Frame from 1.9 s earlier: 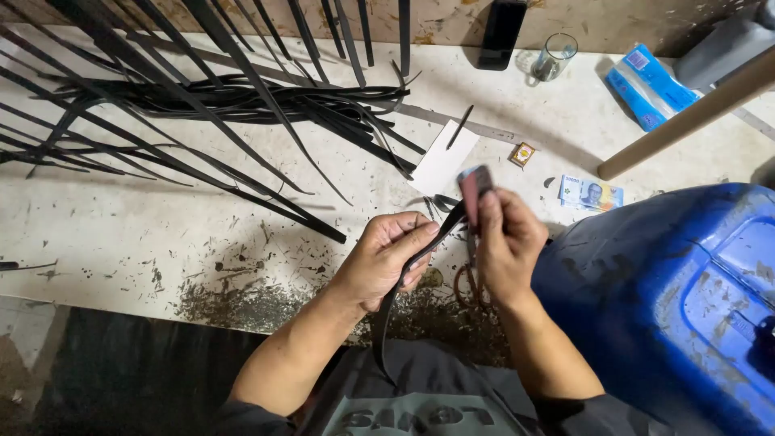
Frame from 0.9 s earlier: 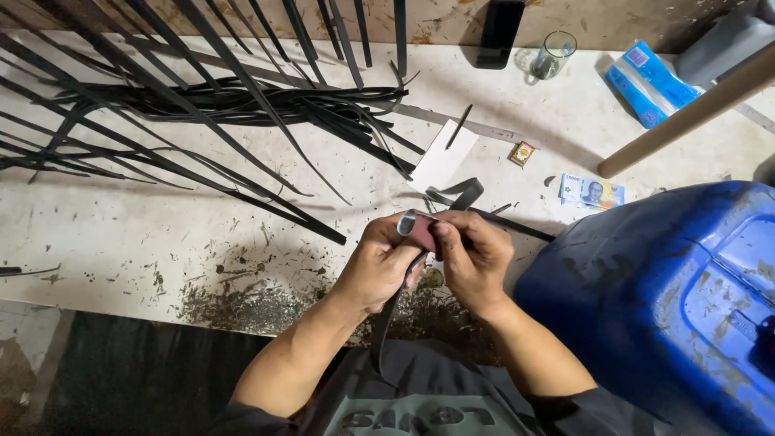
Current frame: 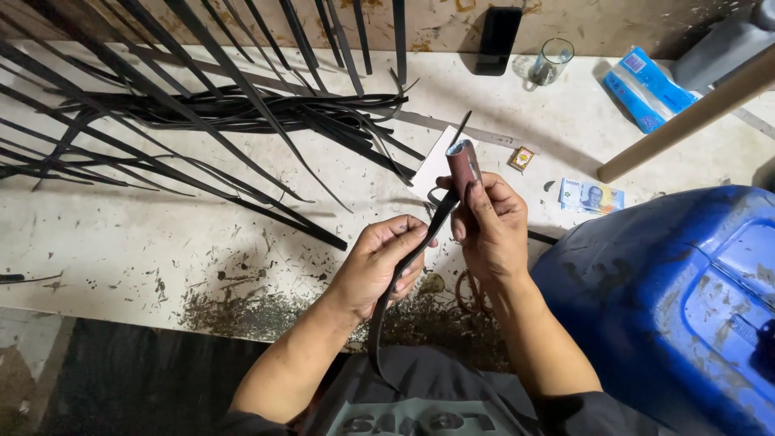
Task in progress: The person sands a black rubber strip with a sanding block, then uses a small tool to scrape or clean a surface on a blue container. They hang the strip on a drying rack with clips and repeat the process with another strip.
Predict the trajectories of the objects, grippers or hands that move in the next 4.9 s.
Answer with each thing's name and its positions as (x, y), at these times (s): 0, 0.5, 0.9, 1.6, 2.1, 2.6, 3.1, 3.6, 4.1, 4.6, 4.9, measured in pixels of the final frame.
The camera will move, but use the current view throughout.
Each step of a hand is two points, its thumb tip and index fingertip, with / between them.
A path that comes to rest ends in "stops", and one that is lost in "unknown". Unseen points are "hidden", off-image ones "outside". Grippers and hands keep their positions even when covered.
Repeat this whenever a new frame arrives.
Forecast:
black rubber strip: (438, 218) (447, 212) (423, 243) (432, 229) (432, 227) (435, 227) (423, 243) (441, 217) (460, 189) (467, 184) (437, 224)
reddish-brown sanding block: (465, 172) (481, 166) (433, 214) (455, 192) (448, 190) (446, 196) (436, 211) (461, 168) (418, 225) (432, 210) (453, 185)
right hand: (476, 182)/(463, 184) (490, 179)/(481, 175) (433, 221)/(436, 209) (455, 198)/(460, 191) (448, 200)/(455, 194) (446, 199)/(458, 201) (428, 209)/(438, 208) (464, 170)/(468, 180) (419, 222)/(423, 222) (436, 208)/(439, 214) (453, 186)/(459, 195)

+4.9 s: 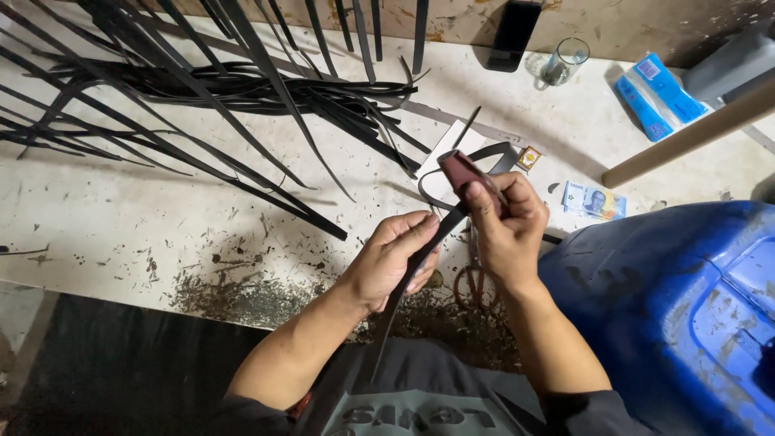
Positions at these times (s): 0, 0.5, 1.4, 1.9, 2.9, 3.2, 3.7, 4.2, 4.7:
black rubber strip: (451, 219) (448, 220) (457, 216) (456, 214) (456, 208) (451, 207) (445, 223) (452, 215) (475, 175)
reddish-brown sanding block: (469, 180) (469, 181) (484, 176) (477, 178) (484, 163) (469, 169) (455, 191) (474, 172) (418, 225)
left hand: (438, 213)/(438, 243) (438, 215)/(437, 244) (441, 218)/(436, 251) (441, 215)/(433, 250) (432, 223)/(426, 255) stops
right hand: (469, 181)/(474, 191) (473, 189)/(474, 195) (491, 187)/(488, 197) (482, 184)/(479, 195) (490, 169)/(490, 175) (475, 178)/(473, 185) (462, 199)/(458, 210) (480, 180)/(479, 195) (437, 228)/(428, 229)

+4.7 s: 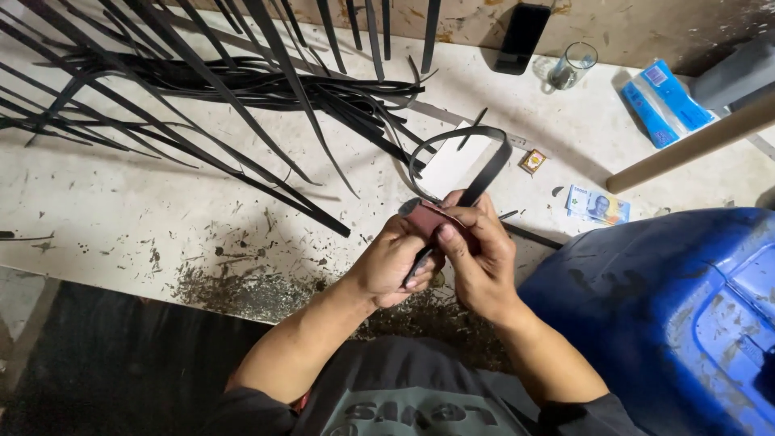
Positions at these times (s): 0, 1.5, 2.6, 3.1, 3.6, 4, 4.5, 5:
black rubber strip: (487, 174) (476, 178) (466, 231) (458, 266) (446, 279) (444, 287) (429, 303) (418, 306)
reddish-brown sanding block: (429, 222) (407, 252) hidden (468, 235) stops
left hand: (443, 215)/(435, 249) (447, 202)/(453, 226) (434, 228)/(428, 266) (416, 278)/(423, 264) (371, 300)/(380, 293) (349, 307)/(360, 297) (355, 377)/(403, 296) (348, 315)/(347, 308)
right hand: (446, 226)/(438, 226) (430, 256)/(437, 265) (459, 244)/(462, 224) (450, 274)/(451, 266) (468, 275)/(471, 272) (469, 285)/(467, 285) (447, 304)/(449, 293) (458, 314)/(468, 304)

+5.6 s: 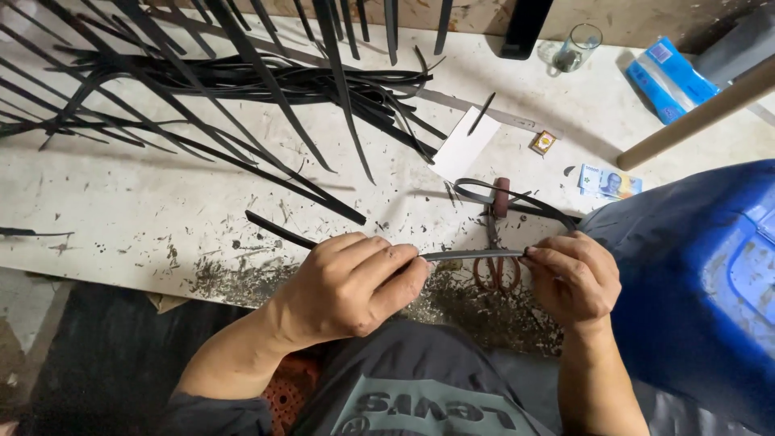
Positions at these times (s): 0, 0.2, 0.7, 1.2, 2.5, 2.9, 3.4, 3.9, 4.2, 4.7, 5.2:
black rubber strip: (478, 253) (483, 247) (482, 245) (464, 247) (478, 258) (506, 260) (542, 280) (587, 308) (622, 333) (690, 354) (708, 343)
left hand: (422, 272)/(426, 266) (429, 260)/(434, 258) (423, 249)/(438, 244) (410, 254)/(419, 248) (440, 266)/(441, 263) (486, 257)/(485, 256) (516, 269)/(522, 265) (582, 309)/(598, 306) (613, 329)/(616, 323) (681, 345)/(680, 345) (670, 318)/(686, 310)
right hand: (524, 251)/(526, 256) (530, 245)/(533, 251) (528, 247)/(533, 252) (507, 243)/(512, 242) (540, 249)/(544, 258) (541, 255)/(545, 268) (587, 283)/(586, 298) (616, 316)/(612, 322) (641, 346)/(648, 345) (709, 377)/(706, 372) (752, 411)/outside

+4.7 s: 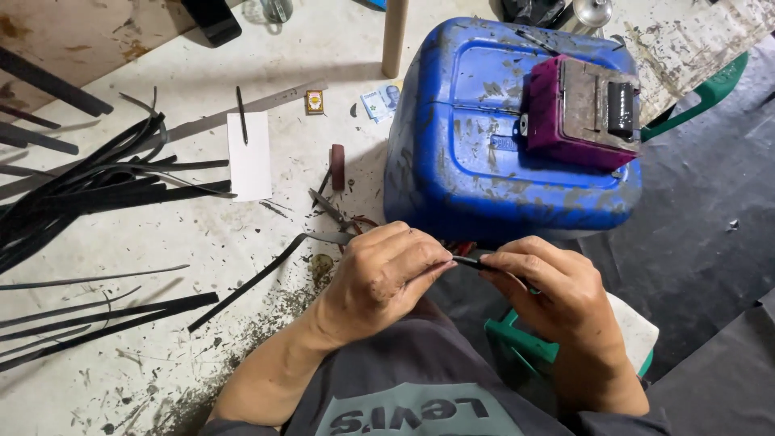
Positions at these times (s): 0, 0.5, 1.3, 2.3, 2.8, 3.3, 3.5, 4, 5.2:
black rubber strip: (463, 260) (472, 237) (559, 143) (605, 103) (598, 93) (597, 93) (603, 96) (619, 101) (628, 107)
left hand: (451, 260)/(448, 264) (437, 238)/(436, 229) (547, 162)/(552, 132) (601, 104)/(609, 82) (588, 87)/(593, 80) (588, 87)/(590, 83) (595, 88)/(581, 93) (606, 102)/(597, 103) (602, 111)/(600, 109)
right hand: (487, 266)/(482, 264) (531, 261)/(538, 243) (593, 151)/(595, 139) (641, 103)/(634, 93) (629, 95)/(616, 91) (624, 99)/(617, 91) (631, 102)/(626, 93) (648, 106)/(647, 98) (659, 108)/(663, 103)

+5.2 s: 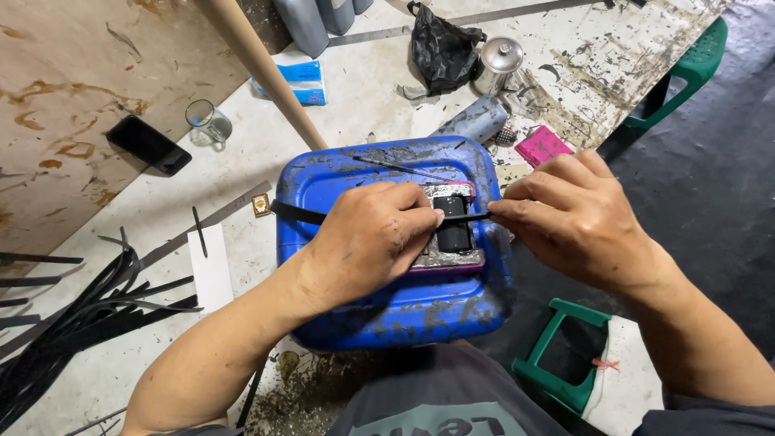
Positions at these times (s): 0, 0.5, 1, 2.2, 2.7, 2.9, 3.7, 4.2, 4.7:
right hand: (492, 212)/(493, 208) (511, 209)/(511, 212) (474, 223)/(477, 215) (471, 220)/(465, 218) (487, 227)/(485, 216) (467, 223)/(462, 219) (490, 226)/(491, 221) (471, 222)/(468, 223) (468, 227)/(469, 219)

